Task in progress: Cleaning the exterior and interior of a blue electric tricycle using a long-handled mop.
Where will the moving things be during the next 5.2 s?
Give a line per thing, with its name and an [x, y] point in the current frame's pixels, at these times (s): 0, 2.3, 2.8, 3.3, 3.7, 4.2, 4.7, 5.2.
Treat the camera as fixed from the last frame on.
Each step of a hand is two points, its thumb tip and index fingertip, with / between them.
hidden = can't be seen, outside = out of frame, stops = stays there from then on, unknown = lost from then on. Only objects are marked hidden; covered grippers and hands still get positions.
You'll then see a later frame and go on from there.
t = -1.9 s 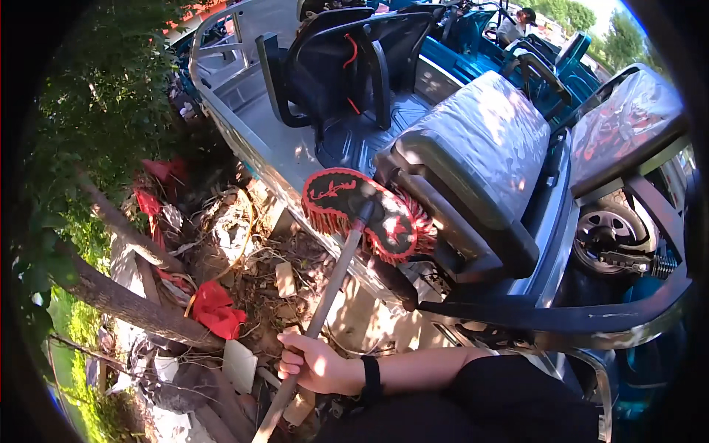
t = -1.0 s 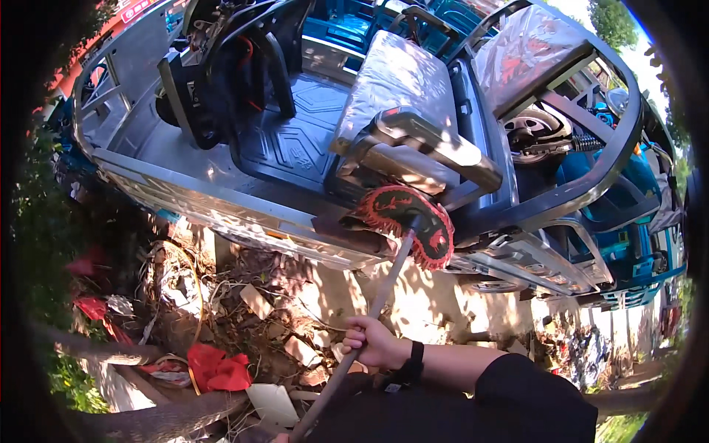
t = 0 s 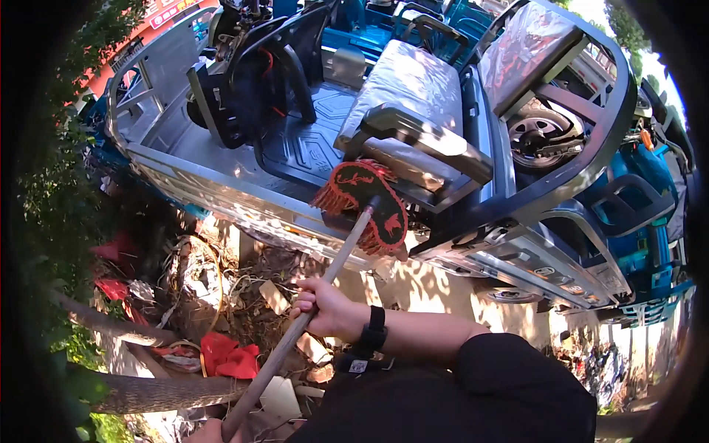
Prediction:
long-handled red and black mop: [340, 259] [366, 236] [344, 275] [349, 240] [370, 261] [377, 262] [403, 268] [424, 265]
left hand: [235, 432]/[221, 425] [185, 377]/[149, 340] [172, 382]/[152, 352] unknown
right hand: [301, 280]/[311, 288] [370, 238]/[377, 251] [345, 276]/[357, 287] [313, 243]/[323, 253] [349, 263]/[362, 276] [329, 283]/[334, 291] [355, 300]/[359, 307] [388, 307]/[393, 313]

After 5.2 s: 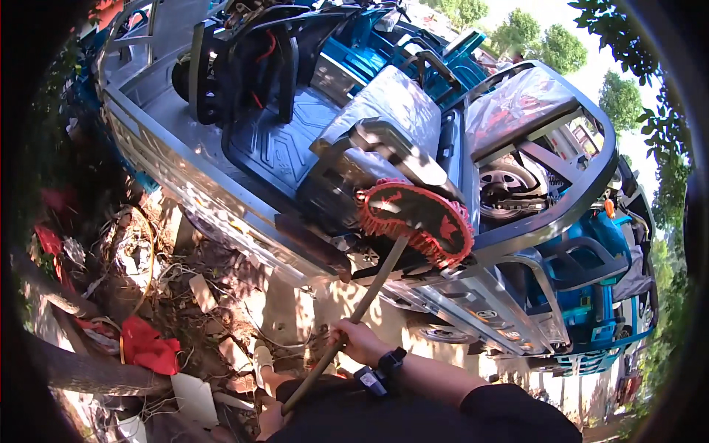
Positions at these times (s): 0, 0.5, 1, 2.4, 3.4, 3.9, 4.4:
long-handled red and black mop: [373, 290] [387, 278] [354, 258] [323, 183] [414, 231] [304, 226] [280, 228]
left hand: [289, 415]/[282, 410] [319, 407]/[320, 407] [315, 406]/[307, 400] [171, 430]/[157, 426] [127, 420]/[91, 416] [162, 399]/[139, 403] [157, 398]/[140, 397]
right hand: [333, 326]/[338, 332] [349, 321]/[360, 327] [326, 309]/[334, 317] [275, 257]/[284, 282] [366, 230]/[372, 260] [240, 248]/[248, 262] [214, 259]/[222, 270]

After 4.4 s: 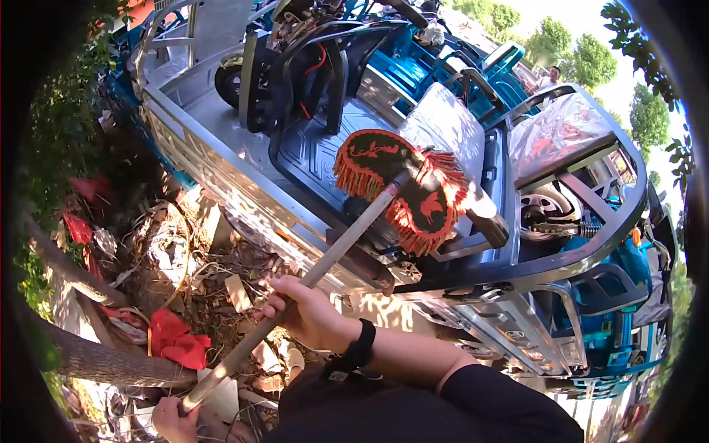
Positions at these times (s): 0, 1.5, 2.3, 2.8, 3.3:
long-handled red and black mop: [337, 251] [343, 289] [399, 317] [410, 292] [415, 261]
left hand: [198, 403]/[179, 402] [225, 432]/[205, 432] [220, 440]/[202, 432] [163, 384]/[142, 375] [136, 227]/[119, 201]
right hand: [274, 281]/[282, 291] [301, 311]/[309, 320] [352, 330]/[360, 340] [373, 291]/[376, 308] [386, 236]/[386, 259]

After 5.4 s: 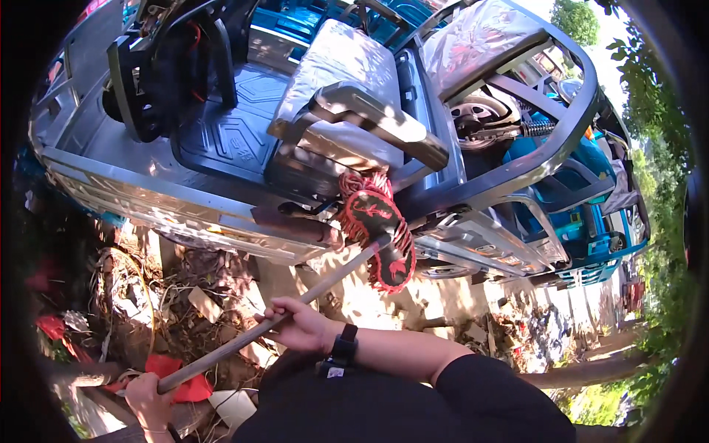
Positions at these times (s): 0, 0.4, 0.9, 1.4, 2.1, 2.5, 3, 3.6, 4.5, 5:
long-handled red and black mop: [331, 280] [351, 258] [427, 234] [468, 205] [486, 202] [455, 220] [451, 219] [443, 231] [448, 230] [562, 111]
left hand: [175, 387]/[157, 389] [208, 385]/[195, 384] [264, 368]/[261, 371] [312, 359]/[298, 361] [307, 345]/[294, 345] [297, 362]/[284, 365] [287, 359]/[280, 360] [286, 362]/[280, 362] [291, 364]/[284, 363] [407, 269]/[386, 279]
right hand: [274, 300]/[284, 311] [296, 300]/[294, 306] [384, 263]/[379, 267] [442, 215]/[435, 237] [461, 203]/[454, 230] [420, 233]/[415, 258] [412, 233]/[407, 261] [403, 247]/[397, 266] [400, 253]/[397, 270] [549, 102]/[543, 111]

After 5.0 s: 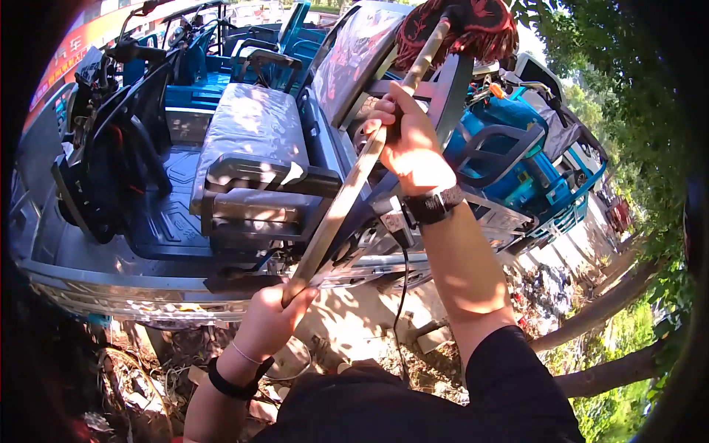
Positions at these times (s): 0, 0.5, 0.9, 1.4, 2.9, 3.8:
long-handled red and black mop: [407, 89] [381, 168] [377, 162] [448, 98] [340, 304] [294, 325]
left hand: [314, 296]/[304, 311] [290, 369]/[278, 379] [291, 363]/[280, 372] [301, 301]/[285, 308] outside outside
right hand: [398, 87]/[395, 99] [356, 194]/[357, 213] [353, 185]/[352, 200] [434, 100]/[419, 124] [314, 313]/[324, 322] [301, 327]/[306, 331]

